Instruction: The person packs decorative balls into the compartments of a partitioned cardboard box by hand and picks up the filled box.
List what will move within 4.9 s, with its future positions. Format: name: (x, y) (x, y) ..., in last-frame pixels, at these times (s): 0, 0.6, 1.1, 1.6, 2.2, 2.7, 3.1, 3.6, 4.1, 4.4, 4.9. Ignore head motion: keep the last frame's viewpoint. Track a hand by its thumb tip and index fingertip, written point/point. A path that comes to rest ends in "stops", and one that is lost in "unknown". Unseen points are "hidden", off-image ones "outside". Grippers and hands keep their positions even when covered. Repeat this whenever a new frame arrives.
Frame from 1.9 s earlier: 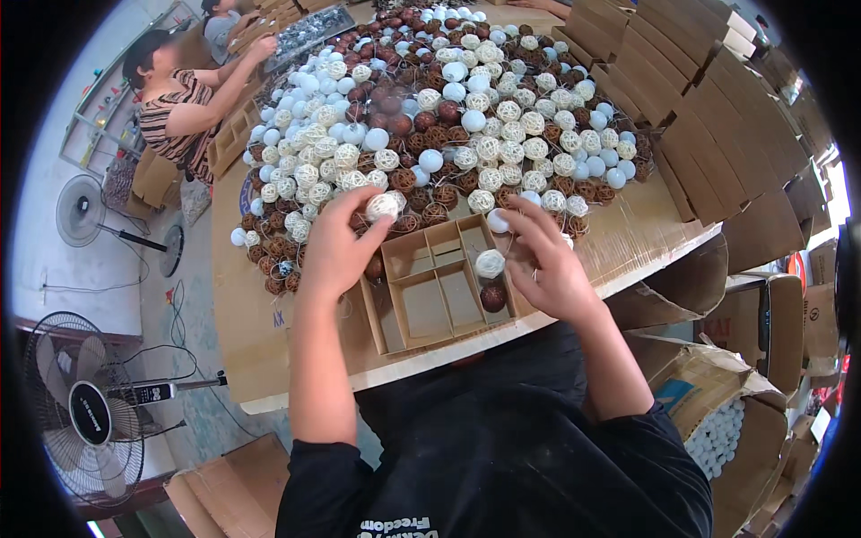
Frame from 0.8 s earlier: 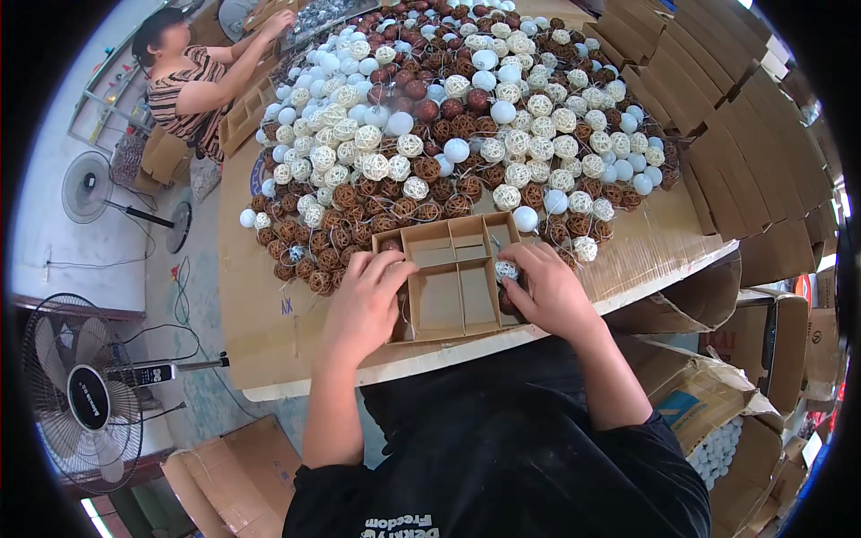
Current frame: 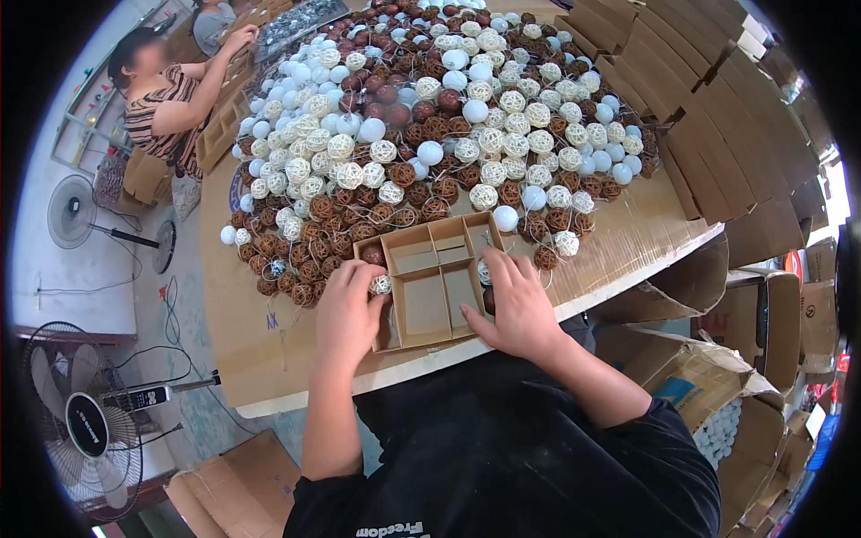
brown wicker ball: (303, 293) (308, 293) (302, 295) (290, 292) (337, 296) (326, 303) (350, 301) (373, 319) (390, 325) (387, 321) (389, 315)
brown wicker ball: (581, 223) (586, 222) (501, 254) (487, 243) (501, 206) (479, 244) (493, 230) (485, 241) stops
left hand: (381, 298)/(377, 272) (327, 294)/(306, 271) (311, 308)/(296, 288) (297, 300)/(282, 282) (341, 304)/(327, 286) (328, 311)/(304, 293) (344, 312)/(322, 289) (372, 333)/(364, 306) (383, 340)/(397, 312) (390, 335)/(386, 306) (390, 310)/(383, 304)
right hand: (469, 308)/(487, 249) (583, 241)/(583, 212) (518, 268)/(501, 230) (483, 252)/(490, 229) (515, 202)/(506, 189) (484, 242)/(483, 230) (489, 237)/(492, 207) (527, 278)/(526, 263) (526, 277)/(524, 261) (523, 278)/(521, 262) (522, 279)/(519, 265)

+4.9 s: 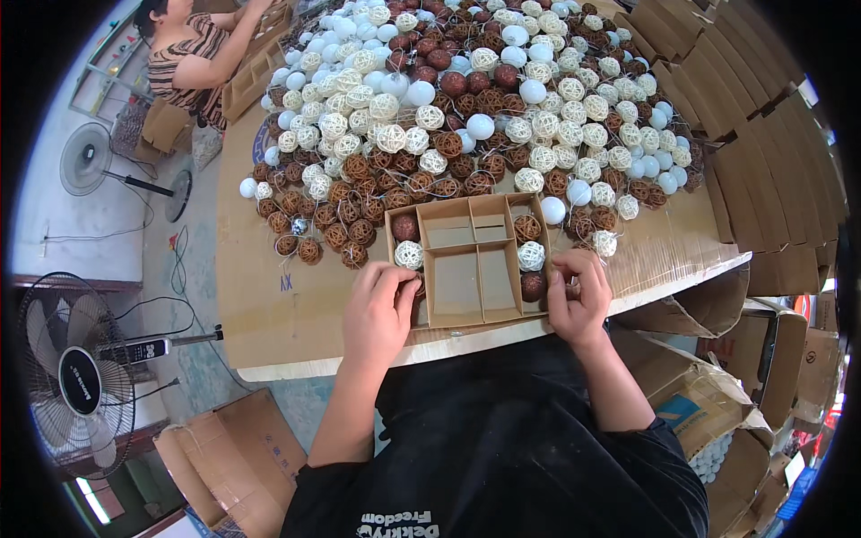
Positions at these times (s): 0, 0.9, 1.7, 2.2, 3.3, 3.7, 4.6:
brown wicker ball: (414, 291) (414, 289) (430, 323) (429, 325) (420, 323) stops
brown wicker ball: (527, 227) (525, 222) (512, 199) (512, 195) (512, 207) stops
smooth white ball: (249, 187) (249, 187) (249, 187) (249, 187) (249, 187) (283, 197) (285, 189)
smooth white ball: (552, 210) hidden hidden hidden (551, 198) (524, 200) (519, 211)
left hand: (416, 285)/(409, 278) (414, 301)/(412, 272) (445, 336)/(431, 313) (441, 332)/(428, 304) (256, 194)/(247, 188) (288, 201)/(274, 185) (299, 194)/(285, 173)
right hand: (558, 273)/(558, 258) (525, 232)/(528, 209) (512, 214)/(519, 194) (504, 206)/(523, 201) (557, 192)/(547, 185) (529, 199)/(530, 189) (515, 220)/(525, 197)

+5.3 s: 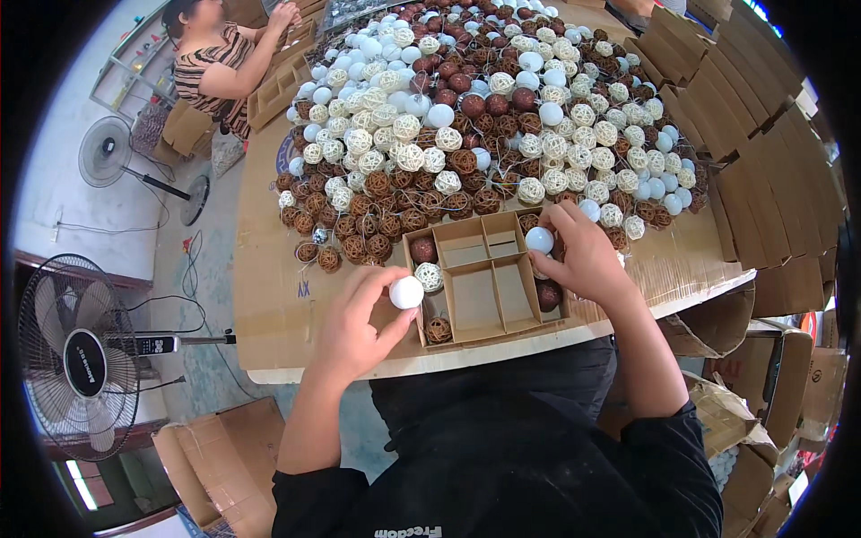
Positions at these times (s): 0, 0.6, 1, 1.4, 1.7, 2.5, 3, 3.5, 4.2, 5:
partitioned cardboard box: (484, 278) (484, 278) (484, 278) (481, 280) (483, 280) (484, 277) (467, 311) (244, 290) (236, 251) (385, 21)
white wicker ball: (544, 263) (544, 263) (544, 263) (544, 263) (544, 263) (544, 263) (544, 263) (237, 244) (238, 202) hidden
dark red ball: (548, 296) (548, 296) (548, 296) (548, 296) (548, 296) (548, 296) (548, 296) (248, 242) (250, 199) hidden
brown wicker ball: (529, 222) (529, 222) (529, 222) (529, 222) (529, 222) (529, 222) (529, 222) (213, 252) (211, 213) hidden
smooth white ball: (406, 292) (430, 303) (432, 305) (430, 305) (430, 305) (430, 305) (430, 305) hidden hidden hidden
smooth white ball: (540, 241) (538, 239) (536, 240) (538, 246) (539, 253) (536, 251) (537, 284) (226, 247) (225, 209) hidden
left hand: (410, 308)/(404, 275) (433, 314)/(425, 280) (439, 322)/(431, 293) (525, 330)/(505, 256) (527, 331)/(504, 255) (524, 330)/(504, 256) (505, 371)/(507, 290) (275, 269)/(237, 269) (267, 230)/(232, 226) (439, 91)/(430, 60)
right hand: (536, 253)/(548, 228) (535, 252)/(548, 226) (534, 253)/(545, 227) (540, 261)/(541, 227) (544, 267)/(546, 238) (542, 246)/(543, 234) (594, 281)/(593, 271) (565, 279)/(564, 274) (560, 281)/(560, 278) (542, 287)/(546, 284)

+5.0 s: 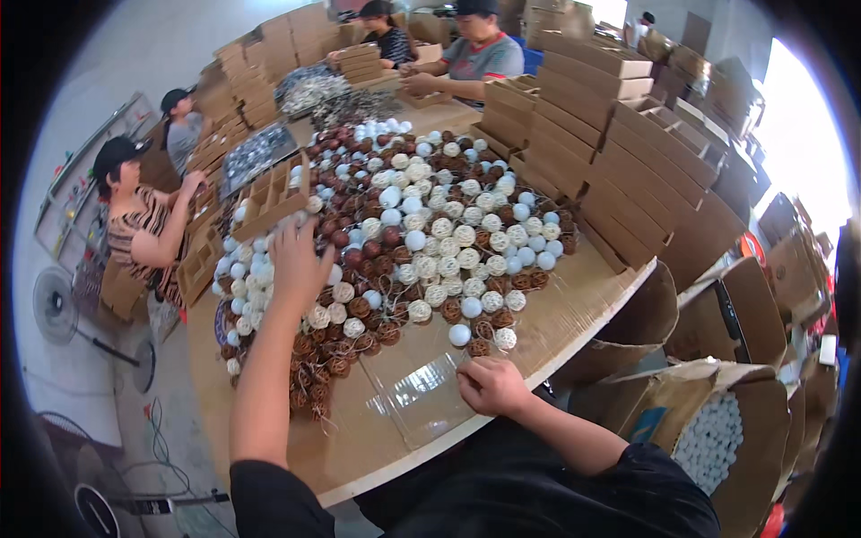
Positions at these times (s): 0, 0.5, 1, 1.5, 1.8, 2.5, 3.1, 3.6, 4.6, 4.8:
partitioned cardboard box: (669, 143) (678, 137) (672, 114) (432, 442) (420, 436) (409, 389) stops
smooth white ball: (460, 335) (460, 335) (460, 335) (460, 335) (460, 335) (465, 333) (461, 379) (458, 369) (438, 354) (444, 363)
left hand: (329, 247)/(315, 222) (367, 438)/(369, 438) (375, 434)/(373, 435) (380, 475)/(381, 452) (416, 484)/(427, 461) (448, 424)/(438, 423) (266, 398)/(256, 392) (430, 428)/(420, 410) (447, 422)/(443, 415) (447, 421)/(442, 416)
right hand: (461, 379)/(464, 375) (669, 140)/(677, 115) (667, 176)/(670, 159) (490, 437)/(487, 429) (449, 407)/(440, 403) (476, 338)/(477, 321) (462, 392)/(461, 366) (468, 382)/(459, 352) (448, 360)/(437, 342) (457, 365)/(444, 350)

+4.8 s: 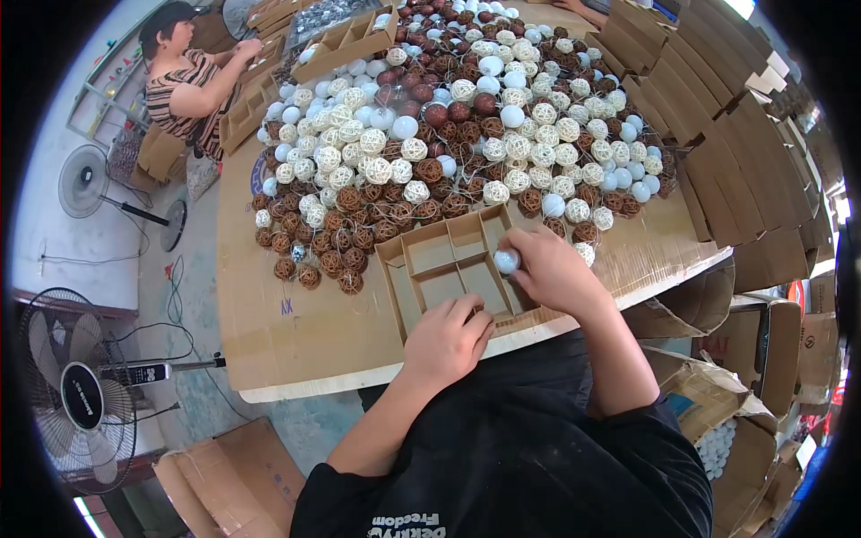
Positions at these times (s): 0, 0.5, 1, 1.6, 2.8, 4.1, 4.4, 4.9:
dark red ball: hidden hidden hidden hidden (415, 110) (408, 80) (394, 86) (347, 200)
dark red ball: hidden hidden hidden hidden hidden hidden (429, 80) (526, 270)
left hand: (488, 328)/(485, 321) (489, 328)/(486, 321) (487, 327)/(483, 321) (484, 329)/(487, 318) (421, 124)/(417, 107) (428, 99)/(427, 76) (422, 98)/(407, 85) (364, 207)/(358, 191)
right hand: (518, 268)/(508, 246) (514, 266)/(507, 243) (576, 212)/(579, 204) (535, 235)/(546, 212) (521, 241)/(538, 223) (430, 88)/(423, 83) (430, 82)/(446, 73) (525, 290)/(532, 249)

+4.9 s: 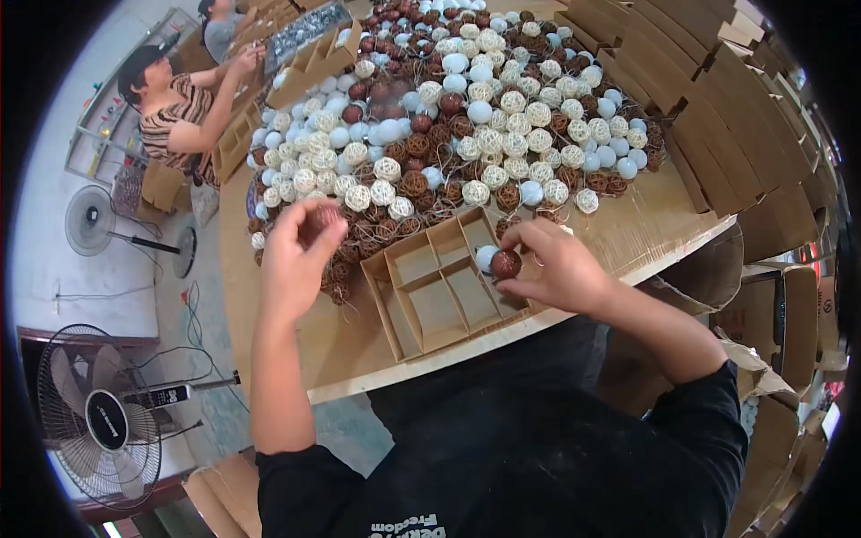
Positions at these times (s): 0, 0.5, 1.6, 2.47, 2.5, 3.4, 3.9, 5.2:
dark red ball: (324, 221) (373, 285) (388, 283) (387, 293) (386, 292) (387, 279) stops
dark red ball: (504, 265) (510, 297) (514, 294) (511, 301) stops
white wicker ball: (559, 239) (559, 239) (559, 239) (559, 239) (559, 239) (514, 273) (494, 275) (494, 282)
white wicker ball: (475, 192) (475, 192) (475, 192) (475, 192) (475, 192) (475, 192) (475, 192) (388, 309)
left hand: (340, 225)/(334, 210) (379, 295)/(365, 268) (389, 298)/(385, 274) (394, 292)/(387, 281) (394, 292)/(387, 282) (494, 272)/(491, 245) (483, 250)/(485, 229) (377, 322)/(366, 308)
right hand: (508, 285)/(509, 243) (524, 304)/(497, 273) (511, 296)/(507, 273) (542, 262)/(554, 238) (554, 247)/(569, 225) (508, 283)/(515, 256) (496, 290)/(495, 261) (400, 318)/(389, 300)

